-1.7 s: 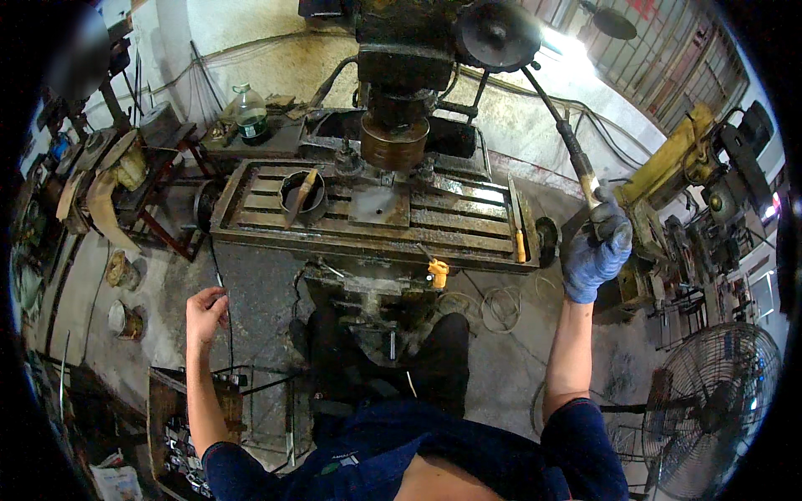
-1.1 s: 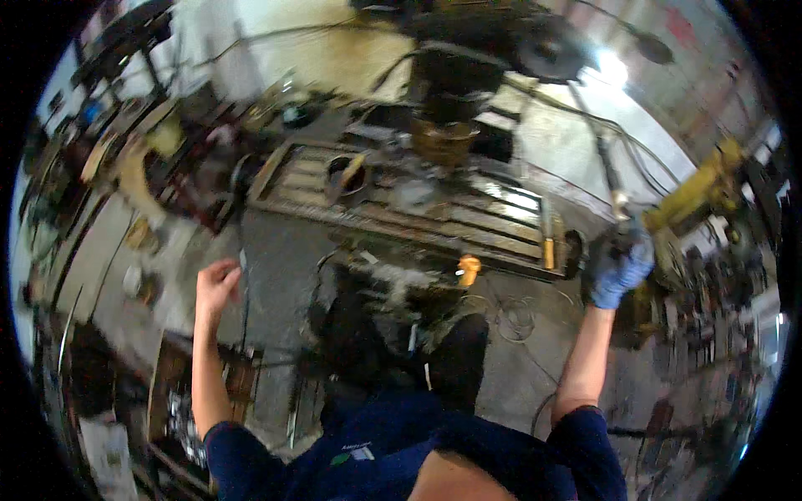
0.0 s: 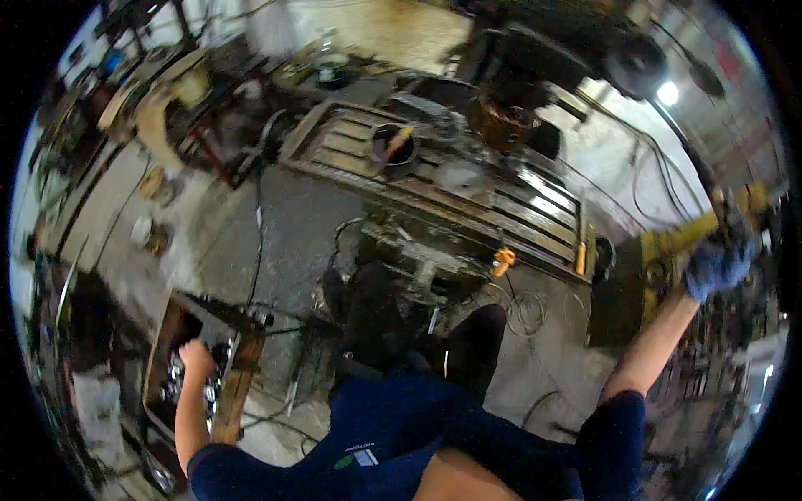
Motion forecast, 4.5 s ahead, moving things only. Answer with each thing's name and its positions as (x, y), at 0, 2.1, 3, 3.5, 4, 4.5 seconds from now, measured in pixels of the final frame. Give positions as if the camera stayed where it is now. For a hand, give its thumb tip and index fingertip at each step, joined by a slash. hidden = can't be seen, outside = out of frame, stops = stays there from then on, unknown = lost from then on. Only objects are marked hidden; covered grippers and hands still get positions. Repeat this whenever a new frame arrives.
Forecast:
long machine feed lever with pipe handle: (697, 160) (728, 130) (728, 130) (728, 130) (731, 129) (684, 171)
orange air blow gun: (503, 259) (497, 237) (499, 259) stops
small metal block: hidden (330, 251) (469, 172) (478, 156) stops
left hand: (205, 360)/(202, 350) (321, 235)/(325, 234) (460, 176)/(461, 168) (472, 165)/(471, 157) (469, 160)/(461, 146) (468, 163)/(454, 158)
right hand: (733, 229)/(735, 213) (490, 265)/(509, 269) (491, 265)/(499, 262) (546, 301)/(548, 299) unknown

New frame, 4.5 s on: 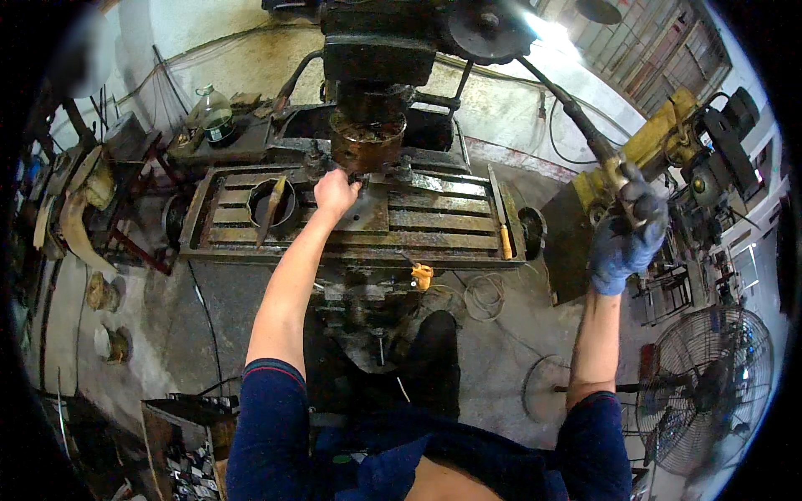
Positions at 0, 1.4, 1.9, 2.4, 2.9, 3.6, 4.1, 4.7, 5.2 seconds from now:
long machine feed lever with pipe handle: (584, 125) (600, 131) (596, 138) (585, 147) (572, 151) (578, 145) (613, 122) (620, 98) (649, 88)
wooden-handled oil brush: (271, 209) (264, 202) (335, 185) (338, 190) (265, 188) (269, 204) stops
left hand: (358, 188)/(343, 188) (256, 218)/(252, 206) (334, 183)/(332, 182) (329, 193)/(328, 192) (257, 206)/(253, 200) (207, 261)/(194, 245) (181, 428)/(170, 423) (210, 425)/(197, 416) (142, 425)/(145, 426)
right hand: (672, 221)/(639, 202) (659, 206)/(636, 194) (652, 219)/(628, 208) (633, 228)/(606, 210) (615, 234)/(590, 236) (618, 218)/(605, 200) (649, 157)/(654, 164) (710, 155)/(702, 132) (450, 288)/(448, 288)

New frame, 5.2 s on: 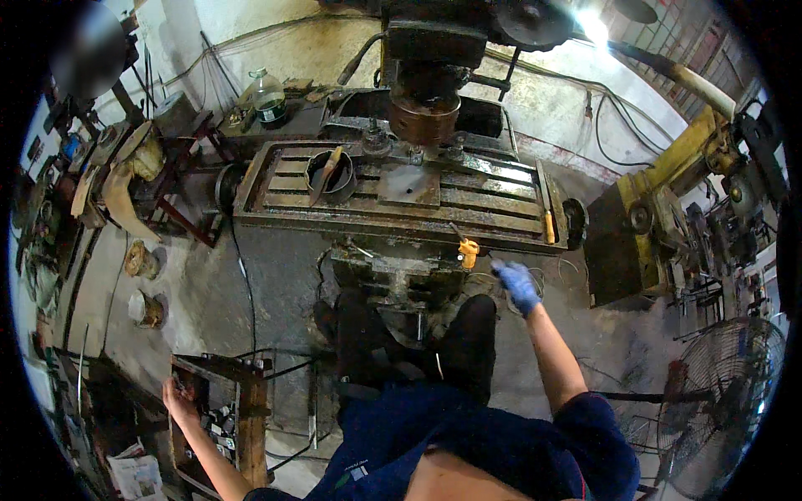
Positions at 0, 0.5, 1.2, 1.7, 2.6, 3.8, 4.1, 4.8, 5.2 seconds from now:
long machine feed lever with pipe handle: (664, 66) (664, 66) (664, 66) (664, 66) (664, 66) (664, 66) (667, 42) (619, 99) (619, 106)
orange air blow gun: (469, 252) (501, 247) (443, 180) (446, 293) (464, 247) (468, 253) stops
small metal block: hidden (253, 266) (291, 274) (374, 263) (396, 208) (409, 157) (415, 154) stops
left hand: (169, 379)/(172, 380) (239, 267)/(251, 256) (278, 263)/(282, 256) (367, 250)/(372, 241) (392, 212)/(407, 199) (410, 165)/(400, 159) (416, 162)/(407, 155) (415, 163)/(397, 163) (394, 171)/(391, 153)
right hand: (493, 268)/(492, 269) (481, 254)/(489, 250) (444, 199)/(450, 202) (436, 314)/(453, 303) (456, 259)/(470, 255) (612, 204)/(612, 186) unknown

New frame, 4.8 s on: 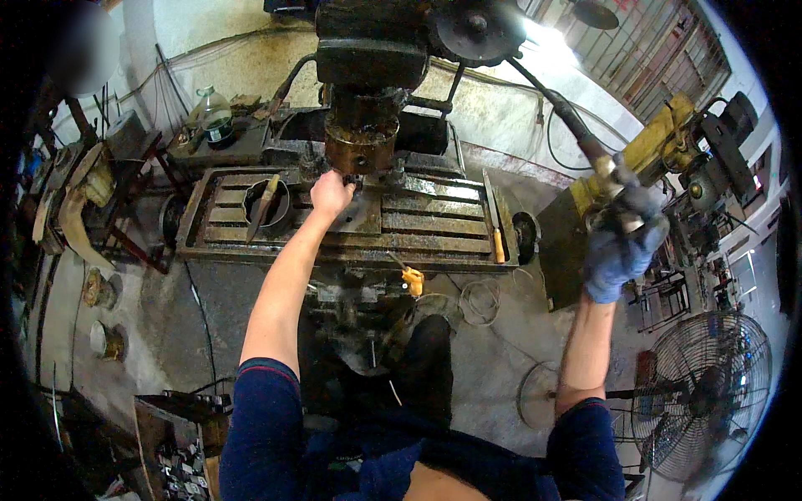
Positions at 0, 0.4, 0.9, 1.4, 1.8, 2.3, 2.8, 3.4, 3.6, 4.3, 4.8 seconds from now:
long machine feed lever with pipe handle: (575, 123) (570, 126) (578, 131) (573, 131) (571, 143) (558, 147) (550, 149) (570, 142) (576, 134) (630, 78) (624, 54)
wooden-handled oil brush: (263, 205) (263, 205) (261, 202) (317, 185) (333, 186) (335, 192) (274, 195) (338, 198) (342, 194) (340, 188) (267, 185)
left hand: (355, 187)/(338, 187) (332, 199)/(329, 179) (257, 228)/(252, 207) (311, 191)/(311, 186) (326, 195)/(325, 190) (317, 204)/(322, 199) (256, 216)/(259, 209) (321, 217)/(322, 205) (327, 211)/(328, 200) (329, 199)/(330, 189) (255, 207)/(255, 193)
right hand: (645, 215)/(622, 192) (648, 225)/(616, 201) (652, 217)/(618, 192) (642, 220)/(613, 196) (632, 230)/(603, 212) (608, 232)/(582, 223) (597, 243)/(572, 230) (628, 230)/(599, 212) (640, 220)/(612, 194) (698, 103)/(695, 81) (602, 224)/(606, 199)

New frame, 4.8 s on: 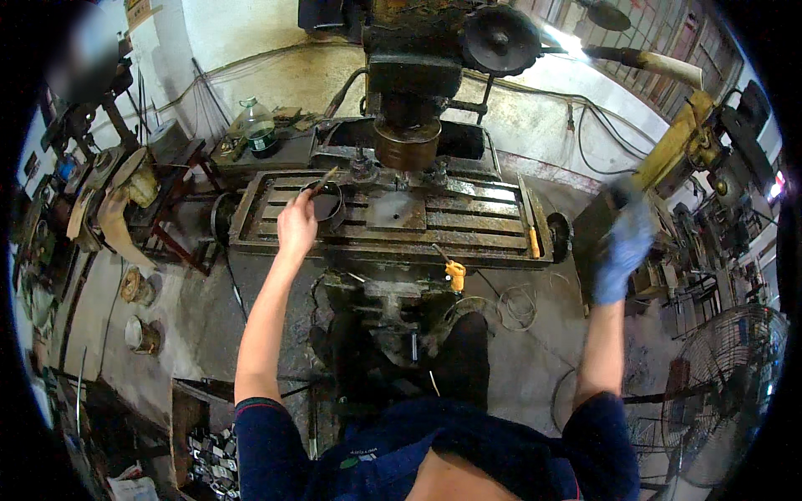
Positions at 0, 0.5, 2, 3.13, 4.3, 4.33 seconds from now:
orange air blow gun: (455, 274) (451, 270) (441, 217) (444, 271) (475, 218) (481, 213)
wooden-handled oil brush: (320, 185) (311, 202) stops
left hand: (309, 204)/(309, 192) (306, 224)/(297, 208) (195, 416)/(189, 407) (240, 426)/(238, 419) (320, 283)/(323, 273) (328, 277)/(331, 268)
right hand: (622, 208)/(624, 185) (450, 285)/(450, 279) (445, 231)/(467, 231) (452, 295)/(459, 288) (464, 254)/(469, 248) (468, 252)/(471, 242)

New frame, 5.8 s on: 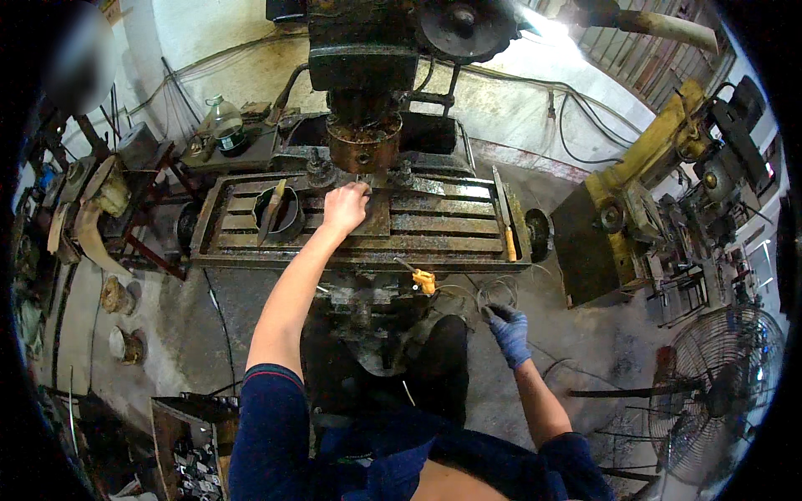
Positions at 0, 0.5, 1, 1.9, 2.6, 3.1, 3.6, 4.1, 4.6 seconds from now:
long machine feed lever with pipe handle: (627, 20) (627, 20) (631, 22) (575, 120) (558, 135) (549, 138) (583, 135) (605, 114) (611, 68)
left hand: (366, 198)/(364, 191) (364, 194)/(360, 186) (364, 191)/(354, 183) (359, 192)/(348, 186) (260, 300)/(259, 284) (175, 346)/(171, 335) (181, 425)/(172, 417) (205, 419)/(194, 420) (190, 420)/(184, 422)
right hand: (486, 310)/(486, 306) (530, 272)/(530, 264) unknown

